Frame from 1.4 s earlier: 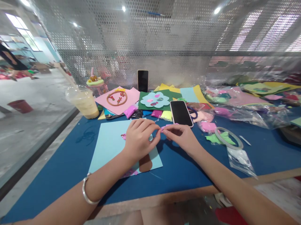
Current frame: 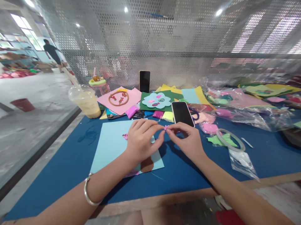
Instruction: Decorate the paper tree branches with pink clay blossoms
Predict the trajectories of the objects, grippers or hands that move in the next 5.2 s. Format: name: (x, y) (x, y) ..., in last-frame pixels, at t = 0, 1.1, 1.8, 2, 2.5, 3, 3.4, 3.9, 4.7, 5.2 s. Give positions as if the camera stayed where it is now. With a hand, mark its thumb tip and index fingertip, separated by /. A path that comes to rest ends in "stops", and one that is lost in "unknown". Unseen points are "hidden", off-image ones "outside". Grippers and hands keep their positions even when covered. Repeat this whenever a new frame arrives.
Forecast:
small pink clay blossom: (166, 128) (166, 128) (171, 118) (171, 118) (169, 119) (169, 120) (167, 122) stops
left hand: (162, 131)/(163, 129) (165, 130)/(164, 133) (166, 132)/(166, 129) (167, 130)/(165, 130) (164, 128)/(165, 131) (161, 119)/(163, 124) (161, 125)/(167, 124) (163, 126)/(168, 125) (165, 129)/(170, 123) (163, 129)/(170, 124)
right hand: (168, 132)/(167, 131) (168, 132)/(167, 131) (172, 120)/(171, 120) (172, 119)/(171, 120) (170, 122)/(169, 122) (171, 122)/(170, 123) (170, 126)/(169, 125) (169, 125)/(169, 125) (169, 126)/(168, 121) (169, 125)/(167, 123)

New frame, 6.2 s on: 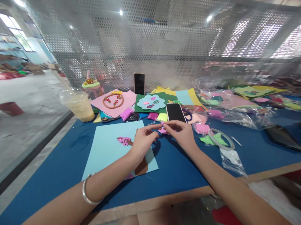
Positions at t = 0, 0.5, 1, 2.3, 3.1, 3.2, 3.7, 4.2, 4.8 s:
small pink clay blossom: (163, 124) (165, 121) (164, 120) (164, 123) (165, 122) (165, 122) (167, 122) stops
left hand: (158, 135)/(163, 126) (157, 130)/(161, 129) (161, 131)/(159, 134) (158, 129)/(164, 124) (161, 131)/(166, 123) (161, 131)/(166, 122) (163, 133)/(168, 123) (165, 132)/(171, 122) (161, 131)/(167, 123)

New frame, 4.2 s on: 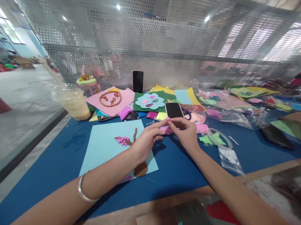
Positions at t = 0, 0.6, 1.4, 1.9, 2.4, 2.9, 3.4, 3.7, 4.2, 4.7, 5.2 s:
left hand: (166, 132)/(172, 122) (161, 131)/(167, 122) (162, 131)/(160, 134) (160, 120)/(161, 122) (161, 126)/(166, 121) (162, 129)/(169, 120) (163, 130)/(169, 120) (164, 130)/(169, 120) (164, 131)/(169, 122) (158, 132)/(159, 131) (159, 130)/(158, 133)

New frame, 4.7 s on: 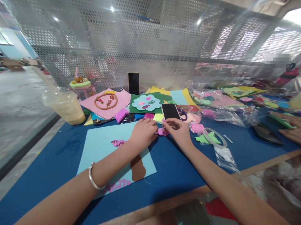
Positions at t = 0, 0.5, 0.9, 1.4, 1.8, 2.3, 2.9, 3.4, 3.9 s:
left hand: (156, 134)/(156, 133) (156, 132)/(155, 135) (157, 131)/(157, 134) (157, 124)/(159, 125) (159, 131)/(164, 125) (158, 132)/(164, 124) (158, 131)/(165, 122) (160, 133)/(167, 121) (156, 133)/(166, 122)

